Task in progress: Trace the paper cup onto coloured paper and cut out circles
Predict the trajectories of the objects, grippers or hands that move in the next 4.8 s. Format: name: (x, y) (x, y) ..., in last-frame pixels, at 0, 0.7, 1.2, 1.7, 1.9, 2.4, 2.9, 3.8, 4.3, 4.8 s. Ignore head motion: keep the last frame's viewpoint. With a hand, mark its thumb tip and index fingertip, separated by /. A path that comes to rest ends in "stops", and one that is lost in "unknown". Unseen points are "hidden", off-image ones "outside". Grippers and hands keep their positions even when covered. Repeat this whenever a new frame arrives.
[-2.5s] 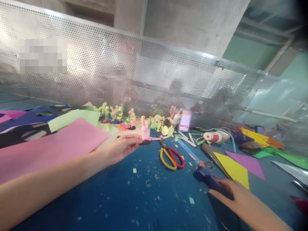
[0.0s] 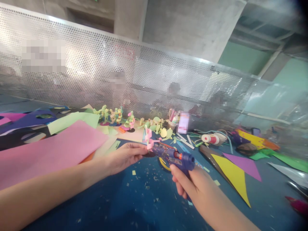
blue hot glue gun: (174, 158) (175, 159) (228, 173) (208, 179) stops
pink paper spiral tree on black base: (149, 141) (150, 141) (149, 141) (150, 141) (152, 143) (151, 147) (152, 148) (152, 149) (151, 147) (152, 146)
right hand: (171, 165)/(175, 182) (172, 166)/(175, 181) (219, 179)/(220, 188) unknown

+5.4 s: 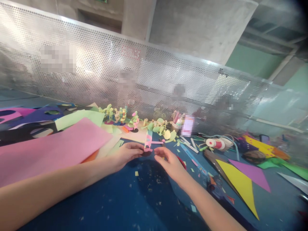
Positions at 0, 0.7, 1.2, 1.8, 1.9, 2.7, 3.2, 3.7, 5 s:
pink paper spiral tree on black base: (148, 146) (141, 148) (142, 149) (143, 150) (143, 150) (142, 152) (143, 151) (149, 153) (149, 154)
scissors with red and yellow handles: hidden (163, 154) (167, 156) (172, 153) (175, 153) (181, 166) stops
small pink paper star: hidden hidden hidden hidden hidden hidden (162, 138) (156, 145) (158, 173)
short pink paper strip: (157, 142) (156, 142) (157, 143) (160, 143) (164, 143) (162, 146) stops
left hand: (146, 152)/(146, 150) (142, 157)/(142, 152) (142, 157)/(141, 153) (141, 157)/(143, 150) (141, 158)/(144, 151) (142, 142)/(147, 139) (146, 145)/(149, 146) (151, 146)/(151, 146) (153, 142)/(153, 143)
right hand: (155, 155)/(155, 152) (163, 162)/(164, 159) (168, 162)/(173, 158) (173, 157)/(178, 158) (176, 155)/(180, 158) (163, 140)/(164, 138) (161, 138)/(161, 137) (156, 148)/(156, 144) unknown

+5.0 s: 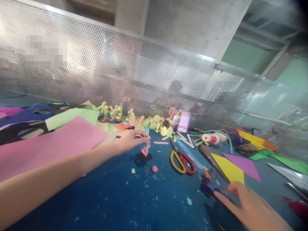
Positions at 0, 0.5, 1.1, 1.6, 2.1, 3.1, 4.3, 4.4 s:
blue hot glue gun: hidden hidden (213, 165) (168, 153) (172, 154) (173, 154) (165, 160) (165, 160)
pink paper spiral tree on black base: (145, 151) (143, 153) (139, 151) (136, 149) (136, 149) (139, 150) stops
left hand: (149, 139)/(149, 140) (147, 142)/(147, 144) (144, 141)/(145, 143) (141, 141)/(141, 141) (138, 141)/(139, 144) (141, 142)/(143, 144) (143, 144)/(145, 147) (143, 145)/(145, 147)

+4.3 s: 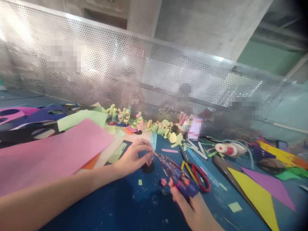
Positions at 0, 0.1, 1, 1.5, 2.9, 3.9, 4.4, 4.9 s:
blue hot glue gun: (178, 176) (178, 176) (179, 177) (179, 177) (179, 177) (186, 178) (212, 191) (233, 202)
right hand: (173, 192)/(170, 181) (173, 191)/(170, 182) (173, 190)/(171, 181) (173, 190)/(172, 180) (174, 189)/(170, 180) (179, 189)/(175, 182) unknown

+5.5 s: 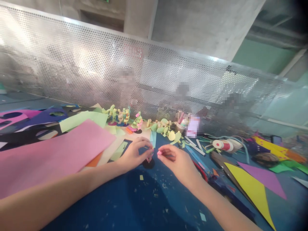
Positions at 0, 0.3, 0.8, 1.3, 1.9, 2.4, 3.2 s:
pink paper spiral tree on black base: (150, 157) (149, 157) (150, 158) (150, 151) (163, 147) (154, 145) (154, 148)
small pink paper star: (159, 154) (156, 150) (155, 148) (150, 138) (168, 139) (150, 135) (153, 134)
left hand: (152, 150)/(153, 152) (152, 150)/(152, 154) (151, 150)/(152, 152) (151, 140)/(152, 144) (151, 147)/(152, 142) (153, 152)/(154, 151) (152, 153)/(154, 153)
right hand: (160, 156)/(159, 153) (157, 150)/(158, 151) (155, 149)/(156, 149) (162, 147)/(164, 150) (161, 153)/(166, 155) (161, 150)/(162, 154) (158, 155)/(158, 159)

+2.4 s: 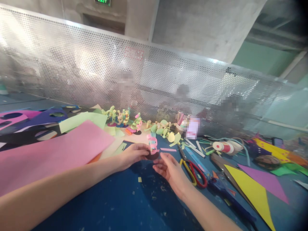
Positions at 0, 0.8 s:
right hand: (160, 152)/(161, 156) (157, 157)/(156, 161)

